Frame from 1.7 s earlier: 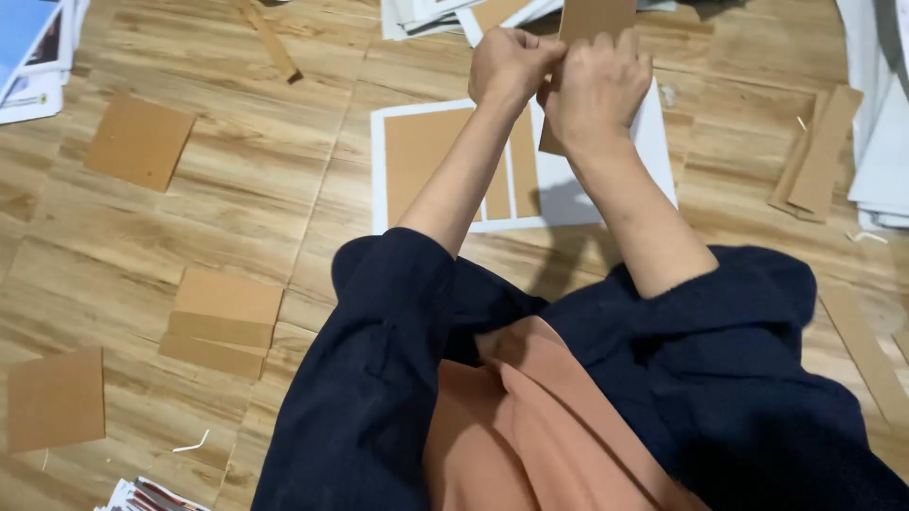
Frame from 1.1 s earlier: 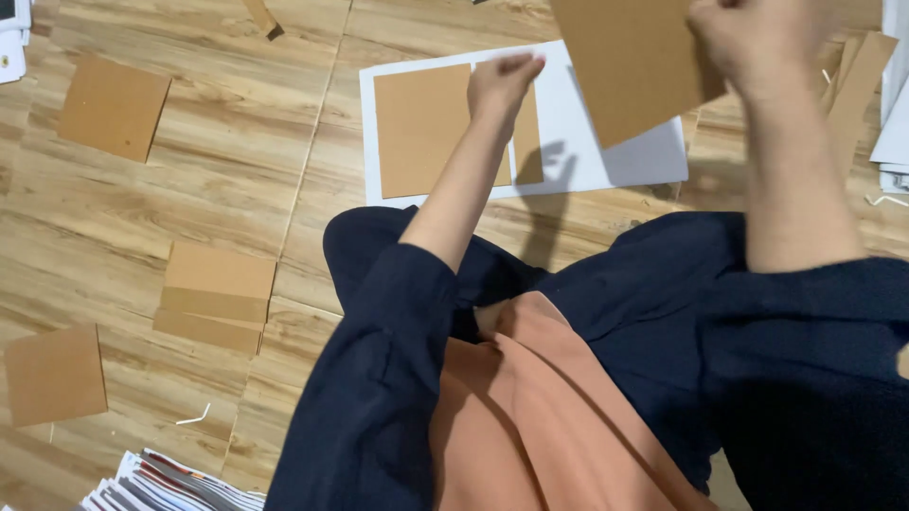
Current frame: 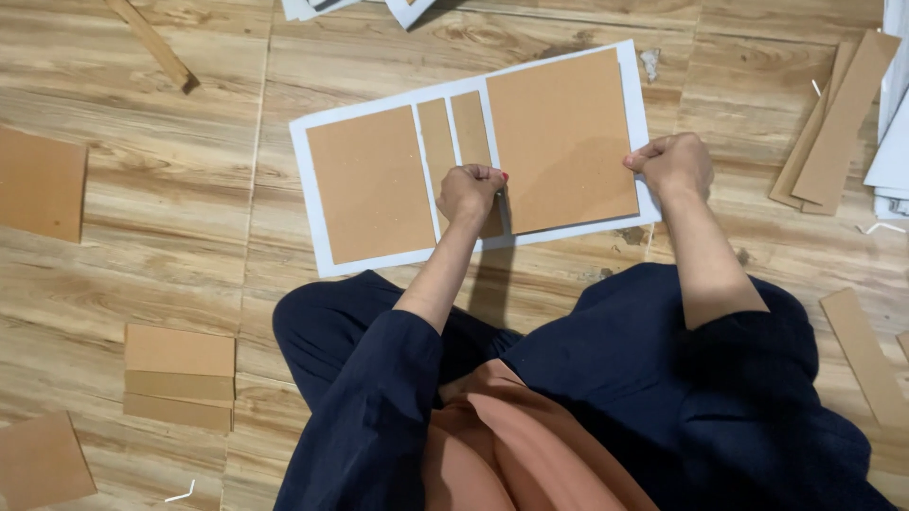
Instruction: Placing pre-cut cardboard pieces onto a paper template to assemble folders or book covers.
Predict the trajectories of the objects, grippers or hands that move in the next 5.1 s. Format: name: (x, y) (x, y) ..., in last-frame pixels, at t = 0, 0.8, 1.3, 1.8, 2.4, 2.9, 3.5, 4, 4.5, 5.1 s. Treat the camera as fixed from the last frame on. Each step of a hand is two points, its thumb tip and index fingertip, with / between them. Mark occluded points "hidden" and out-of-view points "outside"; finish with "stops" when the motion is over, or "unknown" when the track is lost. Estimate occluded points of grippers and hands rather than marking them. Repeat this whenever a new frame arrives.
large brown cardboard panel: (562, 141) (548, 135) (64, 147) (175, 248) stops
left hand: (500, 178)/(500, 178) (485, 179)/(485, 176) (24, 218)/(22, 210) (221, 268)/(201, 280) (425, 171)/(424, 154) (424, 171)/(423, 154) (425, 174)/(426, 153) (425, 174)/(427, 152) (428, 181)/(425, 151) (441, 237)/(438, 183)
right hand: (635, 161)/(636, 156) (616, 157)/(620, 146) (514, 168)/(511, 161) (526, 174)/(525, 169) (468, 157)/(483, 133) (459, 158)/(460, 146) (451, 161)/(447, 150) (451, 159)/(447, 148) (460, 166)/(453, 143) (477, 215)/(464, 183)

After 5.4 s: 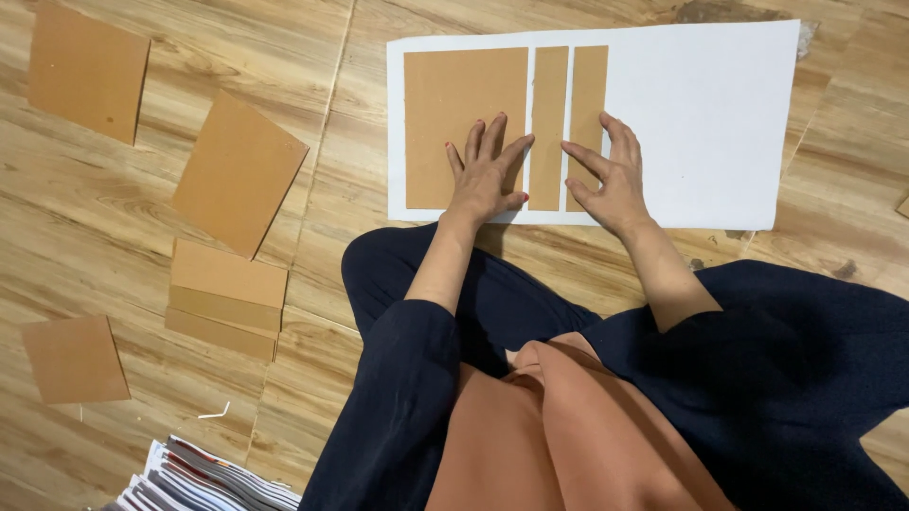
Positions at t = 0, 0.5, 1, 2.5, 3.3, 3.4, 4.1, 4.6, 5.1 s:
left hand: (525, 200)/(532, 139) (526, 201)/(532, 140) (547, 179)/(551, 129) (562, 156)/(572, 123) (570, 210)/(568, 142) (569, 211)/(568, 142) (569, 211)/(567, 144) (548, 218)/(543, 142) (482, 158)/(446, 102)
right hand: (569, 182)/(564, 147) (570, 183)/(565, 148) (595, 149)/(608, 123) (617, 141)/(605, 120) (614, 193)/(615, 151) (614, 197)/(614, 153) (609, 201)/(607, 156) (582, 214)/(595, 144) (775, 136)/(792, 161)

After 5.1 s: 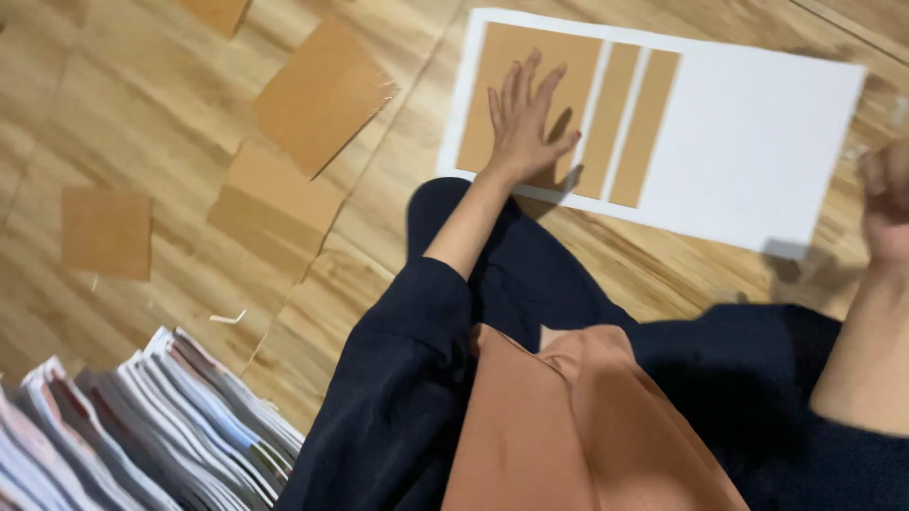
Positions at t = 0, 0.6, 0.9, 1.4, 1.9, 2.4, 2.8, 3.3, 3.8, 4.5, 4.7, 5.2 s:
large brown cardboard panel: (324, 97) (337, 101) (343, 102) (314, 98) (313, 11) (601, 59) (797, 92) (744, 135) (734, 142) (728, 150) stops
left hand: (570, 135)/(555, 71) (254, 102)/(255, 88) (270, 85)/(273, 75) (246, 90)/(246, 89) (268, 32)/(270, 34) (755, 8)/(758, 29) (722, 78)/(703, 65) (684, 130)/(673, 137) (671, 139)/(676, 145) (665, 150)/(667, 150) stops
right hand: (877, 168)/(884, 197) (377, 146)/(373, 152) (362, 150)/(365, 151) (365, 130)/(365, 125) (347, 56)/(358, 76) outside/(812, 6) outside (819, 152)/(829, 156) (800, 162)/(813, 162) (790, 166)/(805, 169) stops

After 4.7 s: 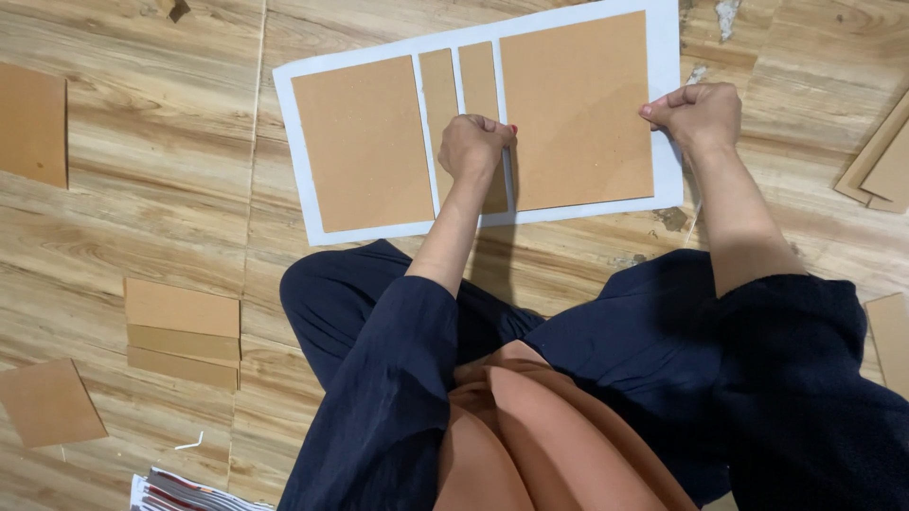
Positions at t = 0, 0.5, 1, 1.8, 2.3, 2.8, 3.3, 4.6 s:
left hand: (511, 138)/(508, 140) (513, 135)/(504, 138) (509, 137)/(502, 142) (507, 135)/(503, 143) (507, 131)/(502, 143) (528, 213)/(504, 158) (525, 207)/(506, 162) (445, 200)/(435, 144)
right hand: (637, 111)/(652, 109) (636, 109)/(652, 110) (636, 112)/(650, 114) (634, 109)/(652, 112) (634, 111)/(651, 114) (640, 105)/(658, 106) (639, 109)/(656, 110) (507, 203)/(506, 140)

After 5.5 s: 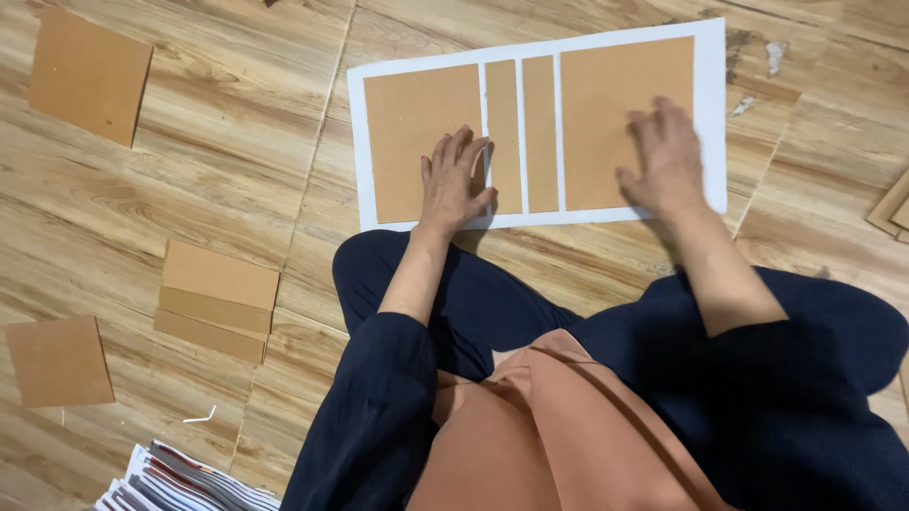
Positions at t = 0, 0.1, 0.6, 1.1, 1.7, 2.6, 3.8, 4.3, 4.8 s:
left hand: (492, 195)/(486, 142) (487, 196)/(482, 145) (488, 215)/(472, 147) (566, 219)/(552, 148) (581, 197)/(572, 151) (577, 153)/(579, 82) (378, 169)/(364, 165) (359, 169)/(362, 160) (398, 169)/(349, 141)
right hand: (619, 174)/(630, 119) (598, 184)/(600, 138) (654, 182)/(694, 126) (678, 167)/(726, 128) (709, 153)/(713, 143) (658, 162)/(673, 100) (730, 150)/(737, 149) (725, 158)/(736, 153) (681, 180)/(700, 162)

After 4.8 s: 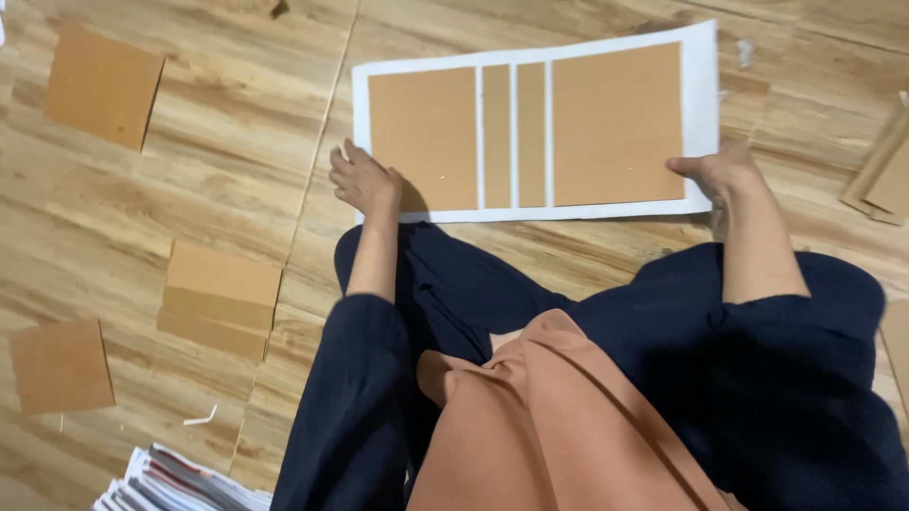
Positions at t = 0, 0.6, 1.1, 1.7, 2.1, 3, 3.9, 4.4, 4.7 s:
large brown cardboard panel: (618, 126) (636, 104) hidden hidden hidden hidden hidden hidden hidden
white and black cover sheet: (533, 133) (552, 147) outside (568, 113) (561, 103) (532, 122) stops
left hand: (400, 165)/(353, 139) (637, 166)/(679, 112) outside (430, 159)/(414, 178) (450, 169)/(382, 178) (457, 174)/(423, 159) outside unknown
right hand: (668, 163)/(685, 148) (768, 130)/(716, 130) (751, 156)/(668, 159) (680, 171)/(745, 175) (752, 150)/(826, 151) outside (478, 316)/(444, 305) (551, 277)/(539, 265) (511, 303)/(490, 303)

